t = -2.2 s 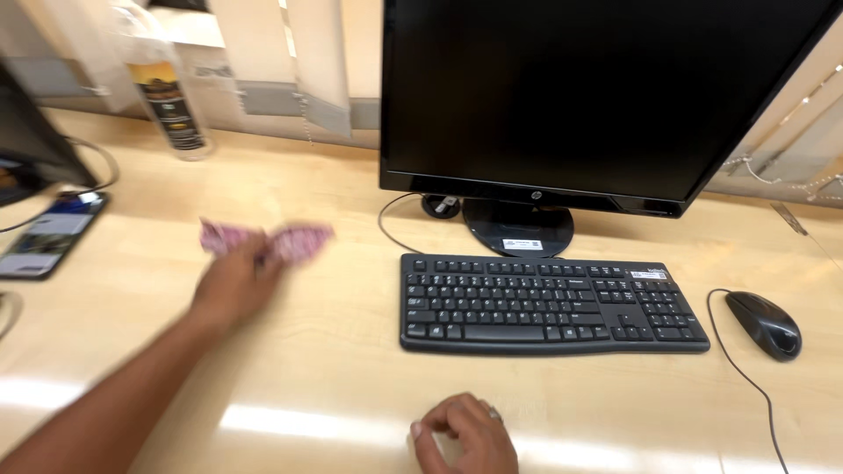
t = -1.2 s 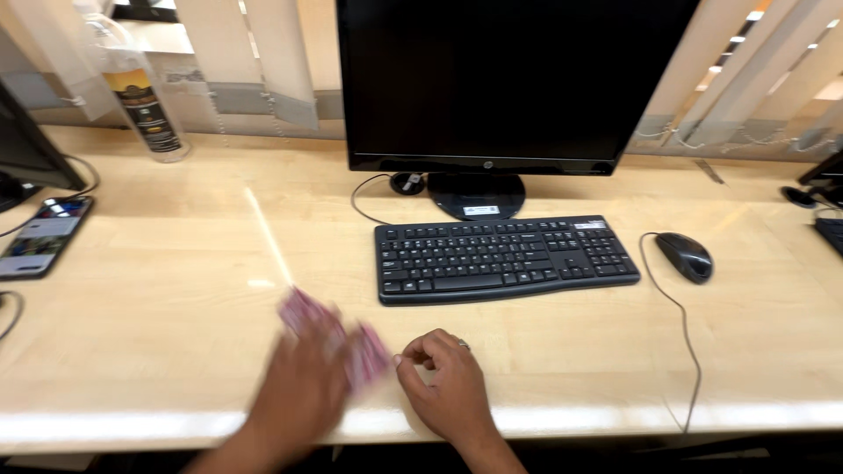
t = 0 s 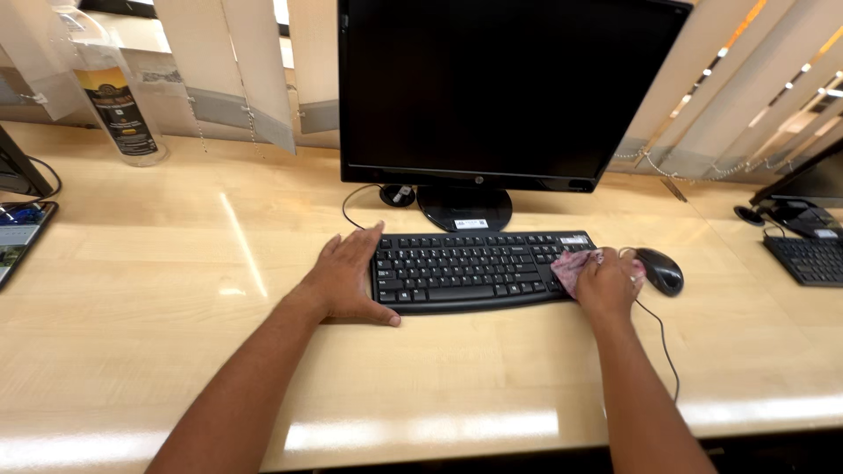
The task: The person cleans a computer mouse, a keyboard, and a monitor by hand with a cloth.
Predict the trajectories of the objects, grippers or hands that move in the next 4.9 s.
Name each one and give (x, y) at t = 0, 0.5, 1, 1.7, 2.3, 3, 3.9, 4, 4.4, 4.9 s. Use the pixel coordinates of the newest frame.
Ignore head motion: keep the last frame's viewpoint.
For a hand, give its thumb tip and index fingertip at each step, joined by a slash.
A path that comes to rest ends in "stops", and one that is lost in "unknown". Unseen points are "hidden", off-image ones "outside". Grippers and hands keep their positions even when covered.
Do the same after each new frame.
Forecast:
pink patterned cloth: (586, 270) (396, 245) (489, 217) (484, 210) (409, 197) (440, 221) (431, 221) (429, 219) (461, 228) (349, 82)
left hand: (395, 329)/(378, 224) (396, 325)/(375, 222) (306, 185)/(304, 178) (334, 173)/(345, 169) (338, 173)/(346, 169) (333, 182)/(341, 170) (333, 179)/(340, 171) (334, 178)/(341, 171) (335, 174)/(344, 174) (340, 177)/(348, 174)
right hand: (589, 258)/(596, 253) (402, 260)/(388, 239) (485, 222)/(495, 207) (476, 225)/(478, 214) (393, 202)/(408, 200) (430, 218)/(440, 205) (427, 214)/(438, 201) (429, 213)/(436, 205) (406, 222)/(393, 211) outside

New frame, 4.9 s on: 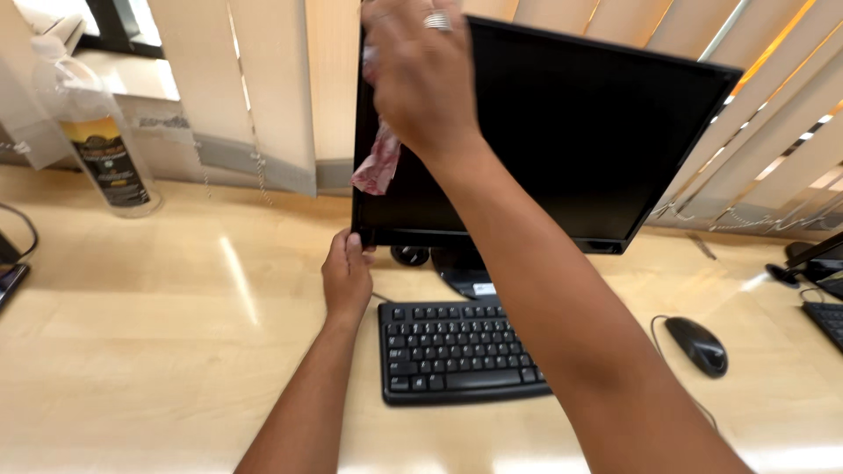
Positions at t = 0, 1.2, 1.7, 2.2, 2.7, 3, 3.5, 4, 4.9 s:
pink patterned cloth: (378, 151) (480, 123) (604, 140) (657, 148) (657, 139) (653, 144) (658, 155) (667, 158) (766, 73)
right hand: (395, 49)/(374, 19) (477, 21)/(505, 54) (623, 46)/(638, 70) (732, 63)/(715, 80) (753, 69)/(720, 87) (748, 77)/(712, 99) (762, 86)/(708, 111) (744, 87)/(713, 100) (734, 53)/(731, 60)

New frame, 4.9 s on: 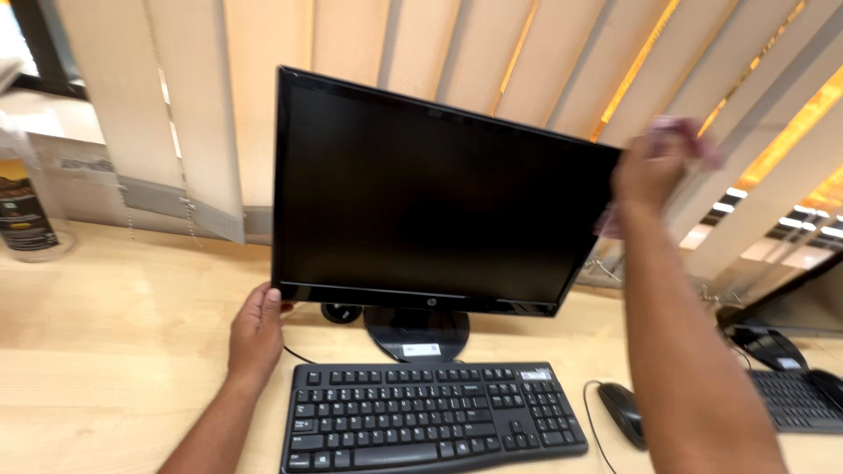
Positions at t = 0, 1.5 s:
pink patterned cloth: (665, 147) (376, 144)
left hand: (277, 290)/(285, 282) (274, 113)/(259, 89)
right hand: (637, 129)/(636, 134) (359, 87)/(350, 79)

